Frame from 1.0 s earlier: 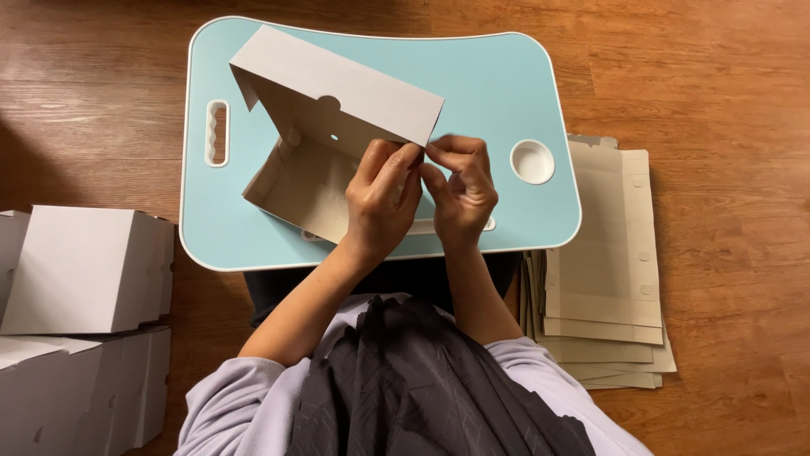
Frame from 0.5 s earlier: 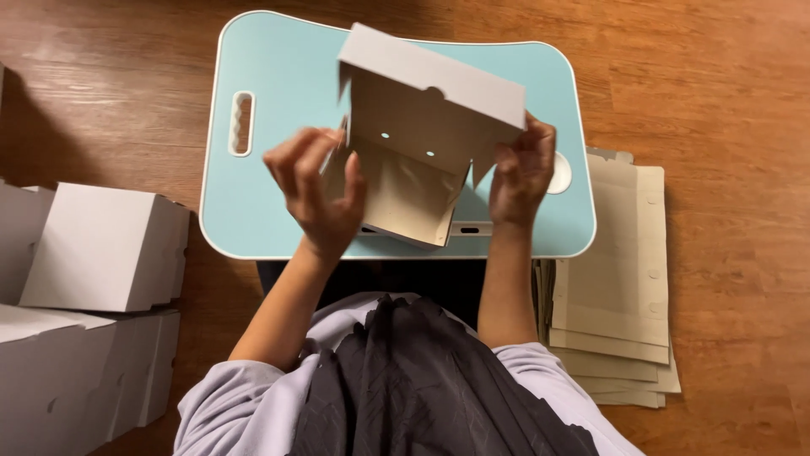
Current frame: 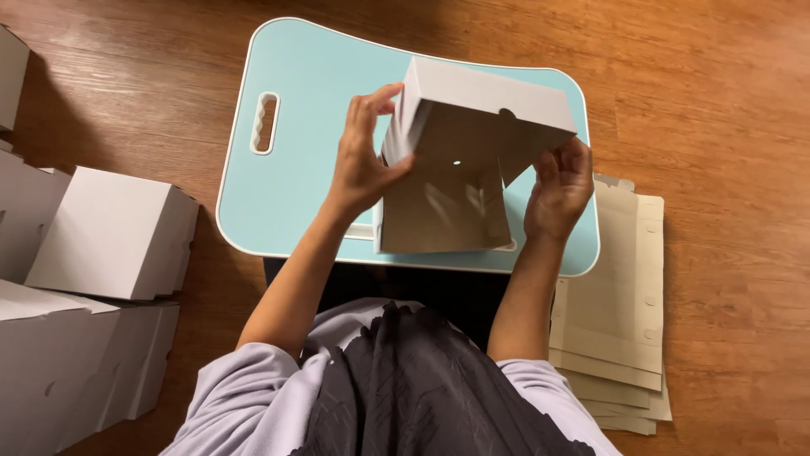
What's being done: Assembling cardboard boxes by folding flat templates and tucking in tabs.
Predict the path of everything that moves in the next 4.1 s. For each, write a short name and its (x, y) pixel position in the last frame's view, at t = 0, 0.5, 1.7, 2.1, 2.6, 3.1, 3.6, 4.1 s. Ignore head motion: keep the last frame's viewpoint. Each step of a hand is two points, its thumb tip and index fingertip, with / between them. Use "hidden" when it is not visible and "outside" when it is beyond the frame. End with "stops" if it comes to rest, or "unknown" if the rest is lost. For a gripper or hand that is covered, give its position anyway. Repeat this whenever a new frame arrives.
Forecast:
white cardboard box with hinged lid: (462, 155) (485, 197) (497, 182) (497, 176) (496, 178) (496, 184) (491, 185) (472, 175)
left hand: (411, 159)/(395, 88) (442, 200)/(460, 150) (440, 179)/(437, 178) (443, 176)/(433, 181) (444, 179)/(436, 183) (442, 179)/(429, 172) (449, 203)/(418, 177) (405, 184)/(383, 108)
right hand: (543, 154)/(562, 143) (457, 210)/(502, 172) (459, 183)/(470, 185) (452, 181)/(462, 182) (468, 192)/(458, 181) (460, 187)/(456, 183) (435, 180)/(443, 161) (546, 197)/(562, 182)

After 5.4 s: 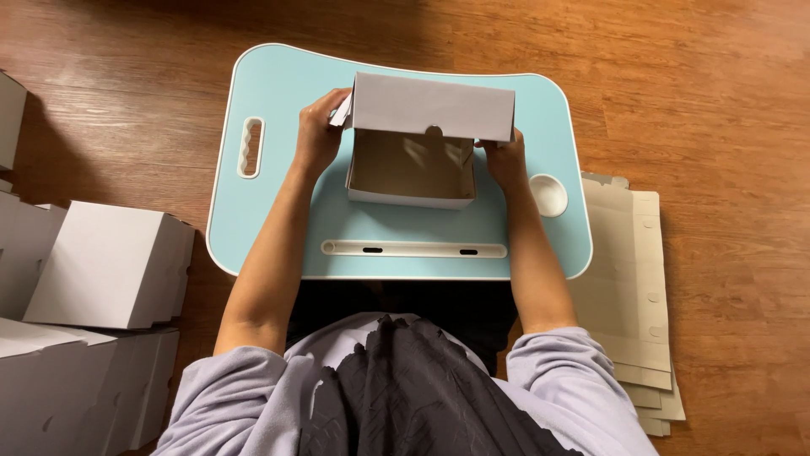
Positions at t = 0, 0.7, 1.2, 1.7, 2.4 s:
white cardboard box with hinged lid: (421, 137) (422, 142) (418, 156) (420, 162) (413, 162)
left hand: (348, 107)/(362, 94) (347, 115)/(362, 91) (323, 140)/(359, 91) (417, 111)/(409, 55) (419, 168)/(407, 123)
right hand: (480, 127)/(480, 133) (478, 127)/(486, 125) (485, 158)/(473, 110) (467, 97)/(481, 52) (416, 155)/(435, 119)

